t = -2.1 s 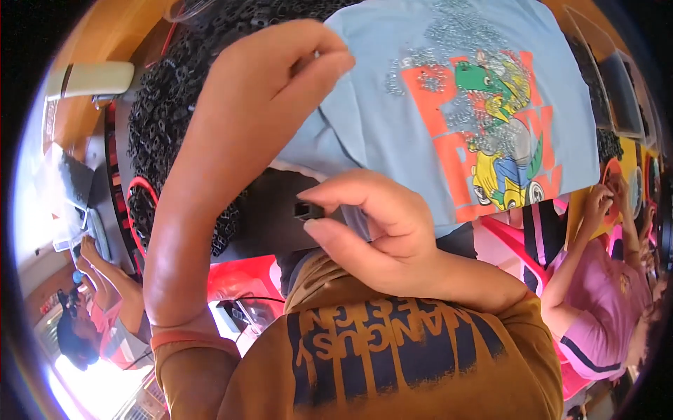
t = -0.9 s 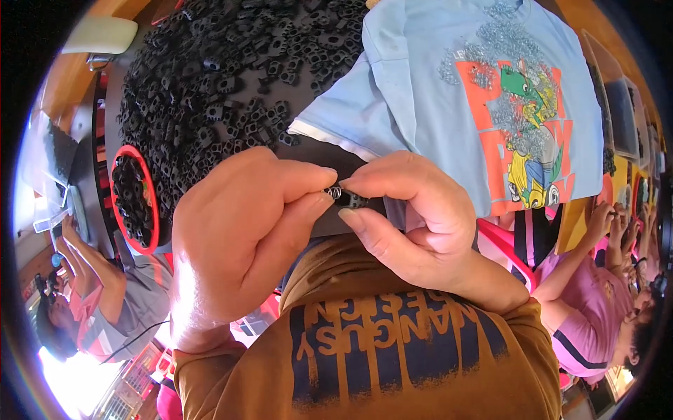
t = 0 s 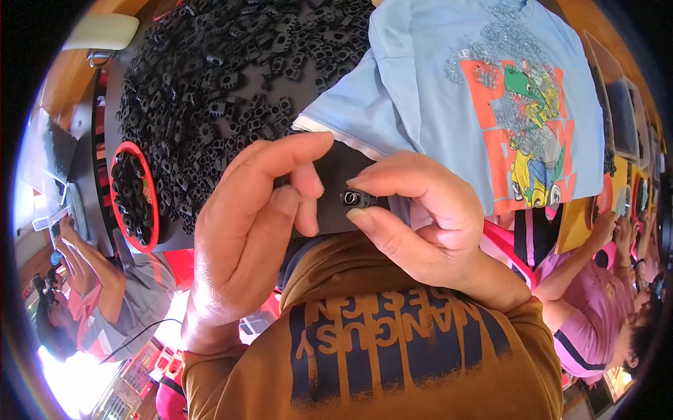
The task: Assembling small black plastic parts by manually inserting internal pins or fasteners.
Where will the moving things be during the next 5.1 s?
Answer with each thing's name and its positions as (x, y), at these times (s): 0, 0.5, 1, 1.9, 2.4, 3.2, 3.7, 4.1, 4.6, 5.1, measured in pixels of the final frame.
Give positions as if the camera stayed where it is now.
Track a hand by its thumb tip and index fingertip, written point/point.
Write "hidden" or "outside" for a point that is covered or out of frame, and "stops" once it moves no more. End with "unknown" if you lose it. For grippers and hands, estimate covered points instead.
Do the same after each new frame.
black plastic cord lock housing: (360, 198) (361, 201) (364, 201) (364, 210) (364, 206) (367, 205) (364, 205) (364, 202) (360, 198) (349, 189)
black plastic plunger insert: hidden (333, 188) (338, 183) (343, 187) (346, 189) (340, 211) (349, 204) (343, 203) (347, 195) (334, 178)
left hand: (292, 192)/(308, 134) (318, 197)/(325, 116) (333, 185)/(336, 116) (336, 200)/(364, 112) (323, 205)/(340, 88) (328, 222)/(326, 199) (324, 213)/(334, 195) (307, 218)/(320, 206) (314, 206)/(333, 191) (319, 213)/(325, 153)
right hand: (358, 218)/(355, 189) (358, 216)/(360, 191) (361, 216)/(365, 197) (365, 236)/(355, 201) (367, 230)/(359, 195) (367, 230)/(360, 198) (365, 225)/(359, 197) (366, 228)/(359, 198) (361, 216)/(356, 190) (371, 218)/(353, 194)

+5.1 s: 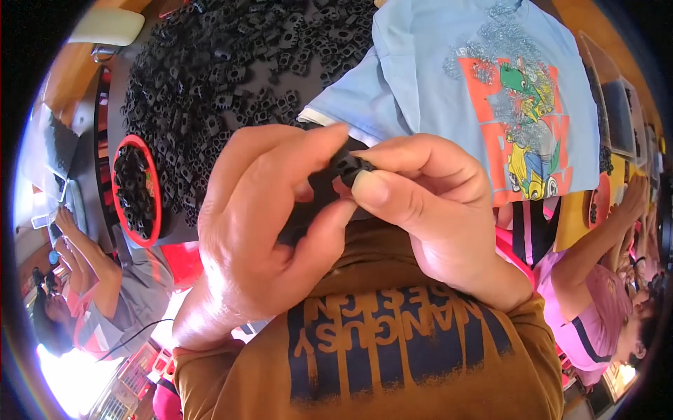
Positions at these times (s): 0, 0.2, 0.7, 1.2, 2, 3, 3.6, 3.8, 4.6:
black plastic cord lock housing: (356, 171) (340, 194) (334, 218) outside hidden hidden hidden hidden hidden
black plastic plunger insert: (343, 161) (333, 186) hidden hidden hidden hidden hidden hidden hidden
left hand: (326, 197)/(334, 137) (321, 198)/(319, 143) (325, 221)/(314, 179) outside (162, 205)/(153, 186) (212, 126)/(204, 114) (236, 107)/(235, 84) (242, 101)/(238, 81) (247, 99)/(237, 89)
right hand: (378, 197)/(361, 174) (365, 212)/(345, 198) (345, 215)/(326, 208) (381, 166)/(370, 155) (387, 166)/(386, 152) (378, 176)/(374, 158) (373, 178)/(371, 163) (372, 176)/(371, 163) (373, 176)/(372, 149)

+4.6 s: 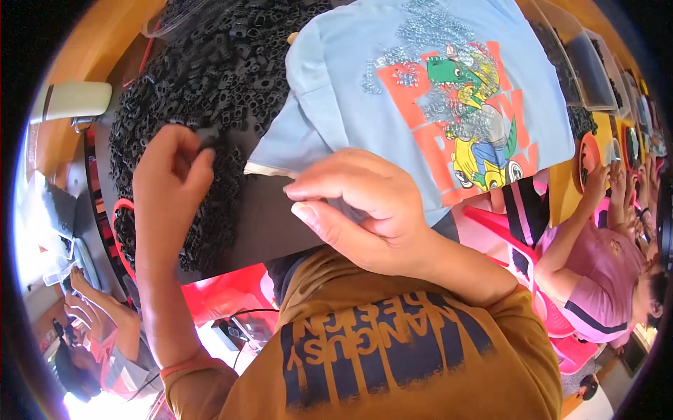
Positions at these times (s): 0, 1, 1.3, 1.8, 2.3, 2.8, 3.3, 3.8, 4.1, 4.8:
black plastic cord lock housing: (207, 138) (319, 213) (316, 207) (326, 182) (342, 293) (352, 365) (330, 310) (304, 276) (293, 278) (301, 331)
small metal spring: hidden hidden hidden hidden (319, 320) (320, 384) (312, 323) (304, 327) (300, 329) (293, 333)
left hand: (203, 159)/(192, 153) (368, 92)/(370, 82) (366, 84)/(361, 78) (344, 94)/(356, 79) (286, 310)/(306, 280) (296, 383)/(301, 360) (285, 322)/(292, 297) (274, 286)/(269, 276) (263, 284)/(257, 275) (278, 324)/(278, 321)
right hand: (303, 212)/(294, 191) (319, 226)/(317, 199) (317, 223)/(316, 199) (322, 204)/(323, 183) (339, 309)/(326, 286) (359, 375)/(336, 347) (351, 316)/(330, 293) (310, 287)/(296, 272) (301, 287)/(284, 276) (312, 341)/(297, 331)

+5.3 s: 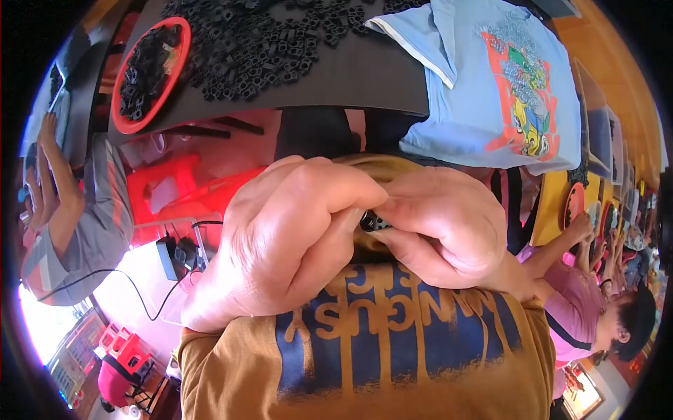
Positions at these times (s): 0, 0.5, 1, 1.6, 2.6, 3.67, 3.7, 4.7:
black plastic cord lock housing: (375, 222) (364, 204) (378, 137) (392, 77) (393, 79) (391, 83) stops
small metal spring: (369, 223) hidden hidden (388, 77) (389, 80) (384, 84) stops
left hand: (346, 204)/(365, 190) (330, 206)/(340, 173) (355, 167)/(358, 129) (309, 98)/(308, 73) (309, 79)/(240, 13) (297, 89)/(296, 65) (298, 87)/(298, 62) (324, 68)/(325, 58)
right hand: (383, 227)/(382, 209) (366, 216)/(365, 190) (381, 159)/(374, 121) (387, 97)/(386, 70) (389, 101)/(390, 71) (384, 107)/(383, 74) (384, 107)/(382, 74) (389, 100)/(386, 75)

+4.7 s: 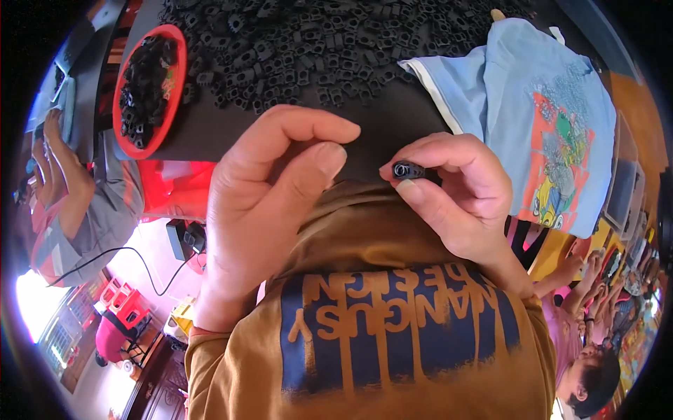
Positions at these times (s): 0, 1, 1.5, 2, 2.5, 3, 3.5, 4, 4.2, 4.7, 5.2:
black plastic cord lock housing: (408, 171) (413, 171) (434, 151) (438, 144) (440, 141) (420, 83) (392, 24) hidden hidden hidden hidden
black plastic plunger insert: hidden (399, 162) (424, 145) (427, 130) (431, 135) hidden hidden hidden hidden hidden hidden
left hand: (336, 156)/(339, 132) (382, 173)/(389, 151) (400, 150)/(416, 134) (411, 128)/(423, 114) (408, 149)/(426, 120) (411, 146)/(445, 109) (396, 53)/outside unknown
right hand: (404, 188)/(407, 162) (408, 190)/(409, 163) (429, 171)/(428, 150) (448, 158)/(444, 145) (445, 160)/(443, 141) (451, 147)/(444, 137) (414, 175)/(402, 161) (404, 180)/(401, 164) (397, 182)/(394, 162) (402, 177)/(400, 156) (403, 177)/(402, 158)

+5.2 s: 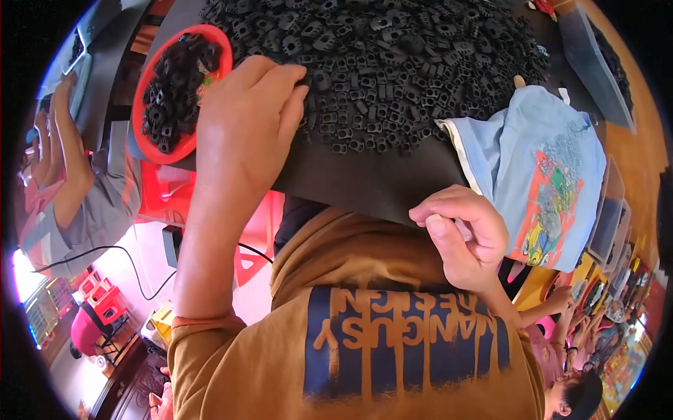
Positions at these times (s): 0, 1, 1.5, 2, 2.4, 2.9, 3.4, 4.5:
black plastic cord lock housing: hidden (437, 209) (433, 217) (428, 217) (428, 217) (429, 217) (430, 220) (408, 236)
black plastic plunger insert: hidden hidden hidden hidden hidden hidden (424, 221) (463, 159)
left hand: (300, 91)/(298, 75) (412, 214)/(426, 198) (378, 177)/(393, 156) (387, 171)/(406, 147) (397, 173)/(407, 160) (387, 165)/(401, 155) (411, 210)/(433, 199) (474, 127)/(469, 129)

